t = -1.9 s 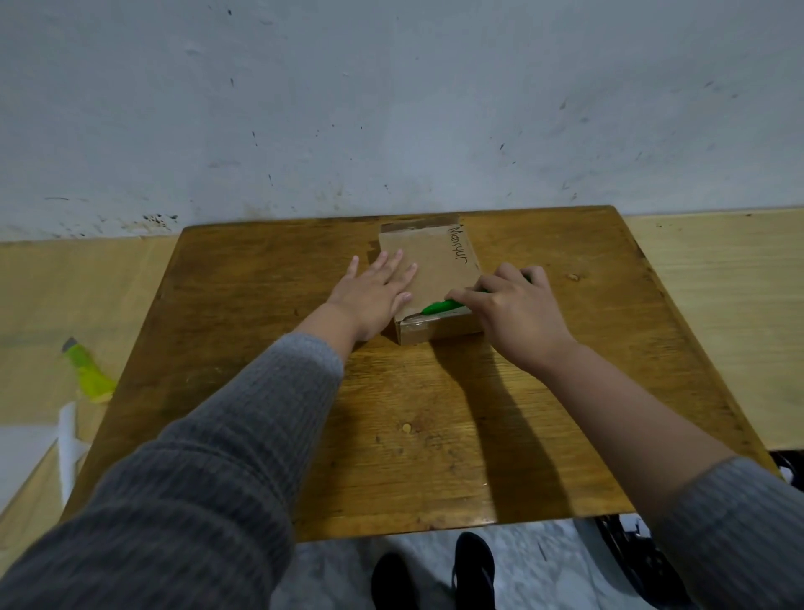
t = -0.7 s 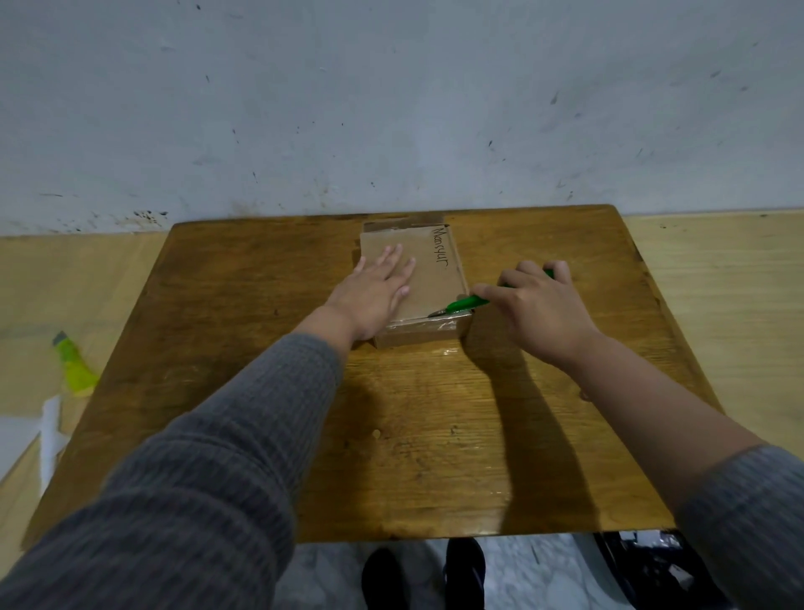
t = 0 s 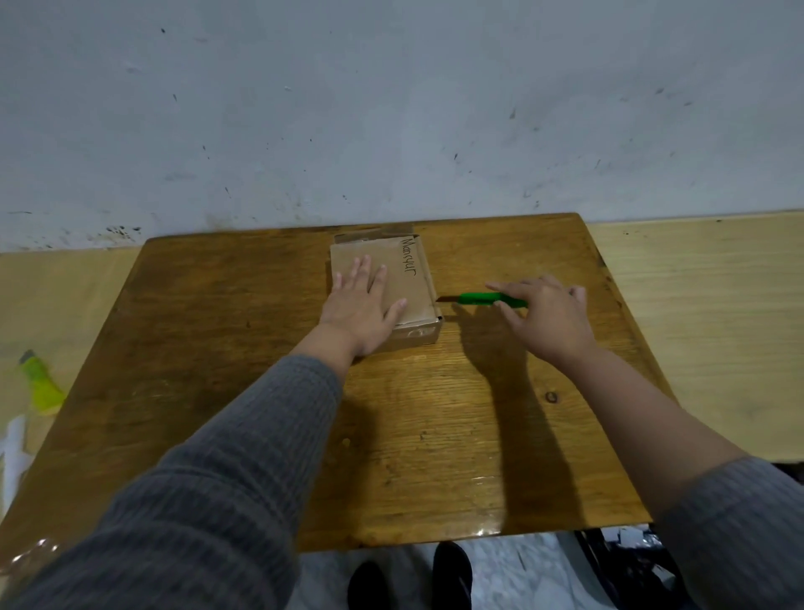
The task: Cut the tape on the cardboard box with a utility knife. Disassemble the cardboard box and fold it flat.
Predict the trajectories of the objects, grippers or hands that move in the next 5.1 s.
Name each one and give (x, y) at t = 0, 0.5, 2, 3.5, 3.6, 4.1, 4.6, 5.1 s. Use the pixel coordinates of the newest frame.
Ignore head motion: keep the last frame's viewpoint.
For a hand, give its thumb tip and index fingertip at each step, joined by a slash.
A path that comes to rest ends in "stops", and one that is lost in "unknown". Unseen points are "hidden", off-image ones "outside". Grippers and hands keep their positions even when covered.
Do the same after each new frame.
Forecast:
brown cardboard box: (386, 287) (387, 284) (372, 318) (401, 325) (400, 323) (389, 314) (342, 316) (288, 321)
green utility knife: (487, 299) (505, 271) (472, 296) stops
left hand: (401, 297)/(381, 261) (403, 298)/(381, 261) (388, 349)/(362, 289) (418, 335)/(376, 276) (413, 330)/(384, 278) (373, 292)/(372, 249) (275, 267)/(278, 220) (165, 295)/(169, 261)
right hand: (499, 298)/(488, 275) (510, 289)/(514, 247) (444, 309)/(450, 286) (426, 400)/(429, 329) (422, 401)/(417, 326) (392, 331)/(384, 317) (361, 354)/(340, 351) (335, 364)/(319, 351)

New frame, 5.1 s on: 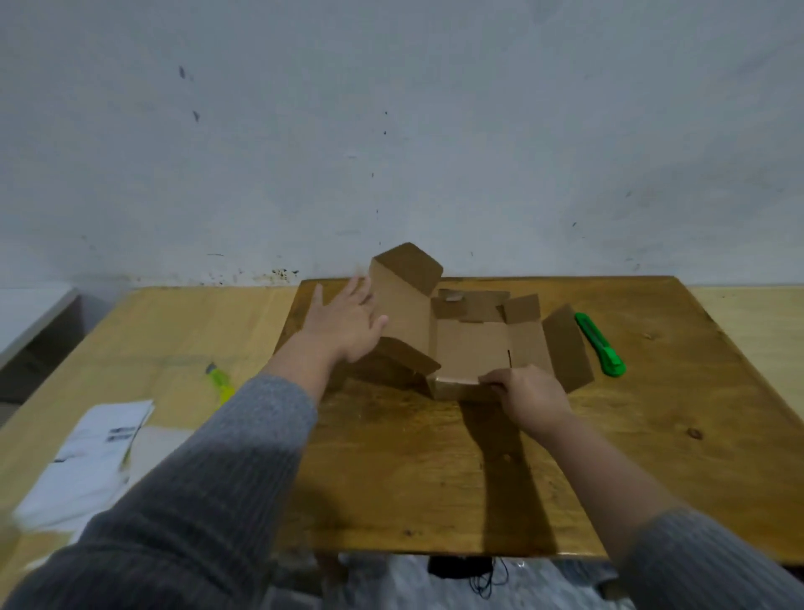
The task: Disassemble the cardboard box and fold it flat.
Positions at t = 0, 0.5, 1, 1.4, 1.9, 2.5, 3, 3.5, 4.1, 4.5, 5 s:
brown cardboard box: (465, 342) (452, 347) (450, 351) (455, 357) (457, 363) (458, 370) (462, 351) (453, 340) (463, 352) (459, 351) (444, 356)
left hand: (384, 312)/(374, 289) (399, 364)/(390, 316) (396, 383)/(402, 348) (420, 402)/(409, 372) (425, 410)/(409, 372) (479, 435)/(453, 382) (471, 397)/(455, 366) (534, 392)/(470, 358) (510, 409)/(456, 362) (491, 414)/(451, 364) (491, 411)/(448, 365)
right hand: (499, 383)/(478, 373) (497, 382)/(478, 375) (504, 383)/(487, 379) (476, 378)/(481, 375) (495, 400)/(496, 404) (489, 466)/(497, 404) (528, 373)/(514, 363) (516, 361)/(486, 330) (522, 331)/(516, 297) (518, 326)/(499, 337) (507, 366)/(481, 355)

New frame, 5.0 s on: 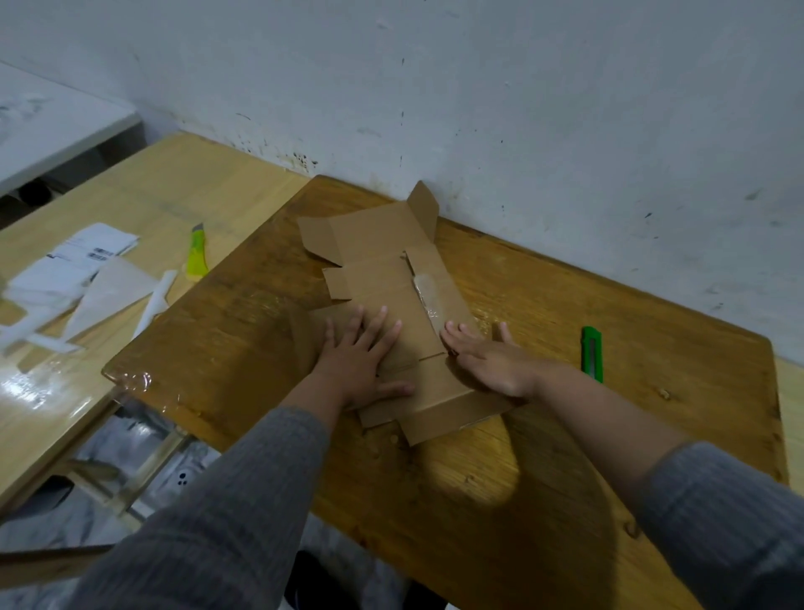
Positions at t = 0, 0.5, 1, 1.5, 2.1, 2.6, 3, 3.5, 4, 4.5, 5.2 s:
brown cardboard box: (394, 308) (395, 309) (377, 319) (371, 323) (387, 319) (386, 314) (386, 317) (386, 319) (387, 317) (384, 305) (388, 298)
left hand: (412, 387)/(400, 319) (405, 381)/(396, 317) (314, 337)/(235, 292) (315, 346)/(278, 319) (376, 359)/(364, 318) (395, 371)/(378, 328) (328, 368)/(306, 331) (385, 428)/(364, 354) (363, 471)/(366, 360) (363, 412)/(365, 356) (361, 400)/(362, 341)
right hand: (453, 349)/(440, 325) (458, 365)/(444, 323) (419, 374)/(419, 331) (417, 374)/(418, 330) (417, 374)/(420, 327) (414, 375)/(406, 327) (415, 373)/(401, 337) (413, 374)/(399, 339) (445, 373)/(422, 345) (464, 392)/(439, 338) (452, 386)/(445, 346)

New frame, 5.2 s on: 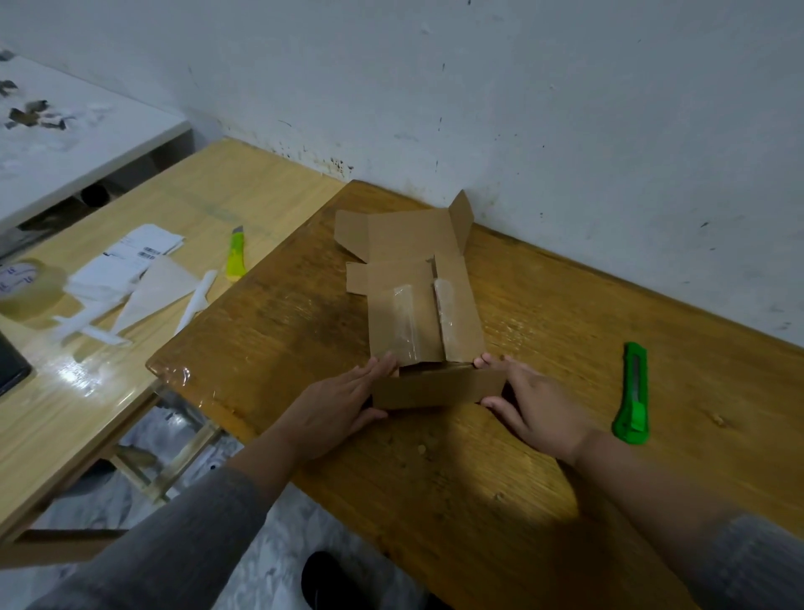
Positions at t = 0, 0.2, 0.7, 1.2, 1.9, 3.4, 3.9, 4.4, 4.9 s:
brown cardboard box: (421, 304) (419, 294) (416, 288) (416, 289) (411, 280) (412, 321) (436, 311) (428, 310) (394, 326)
left hand: (390, 407)/(393, 347) (384, 374)/(360, 317) (381, 345)/(354, 292) (381, 331)/(366, 285) (411, 332)/(390, 295) (412, 382)/(376, 316) (417, 353)/(388, 305) (423, 363)/(394, 306) (410, 354)/(378, 296)
right hand: (484, 398)/(477, 355) (482, 368)/(496, 324) (486, 341)/(482, 351) (472, 317)/(475, 307) (458, 326)/(442, 302) (514, 273)/(543, 255) (539, 309)/(579, 275) (514, 272)/(518, 257) (456, 297)/(438, 283)

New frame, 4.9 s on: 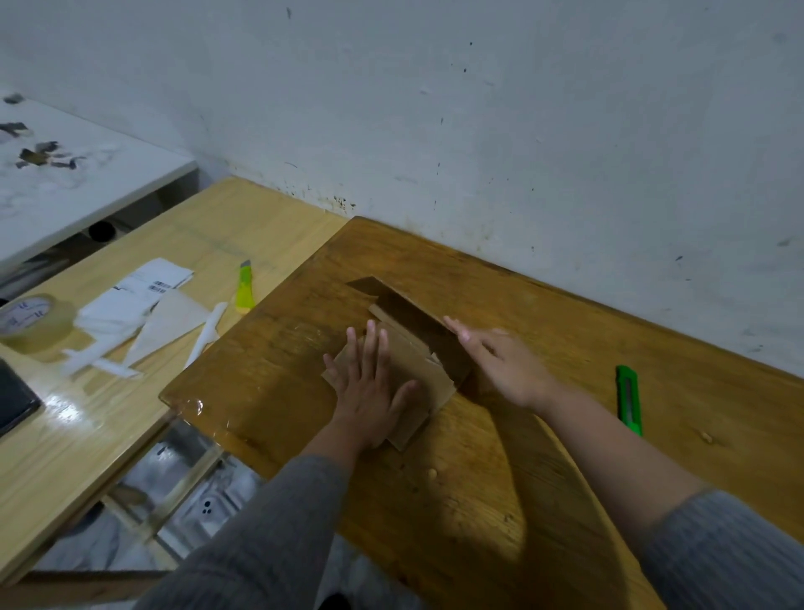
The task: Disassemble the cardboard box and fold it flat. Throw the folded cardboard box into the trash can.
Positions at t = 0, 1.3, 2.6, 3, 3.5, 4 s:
brown cardboard box: (404, 355) (426, 376) outside outside outside outside
left hand: (420, 381)/(387, 326) (401, 379)/(356, 350) outside outside outside outside
right hand: (463, 327)/(445, 314) (453, 361)/(452, 321) outside outside outside outside

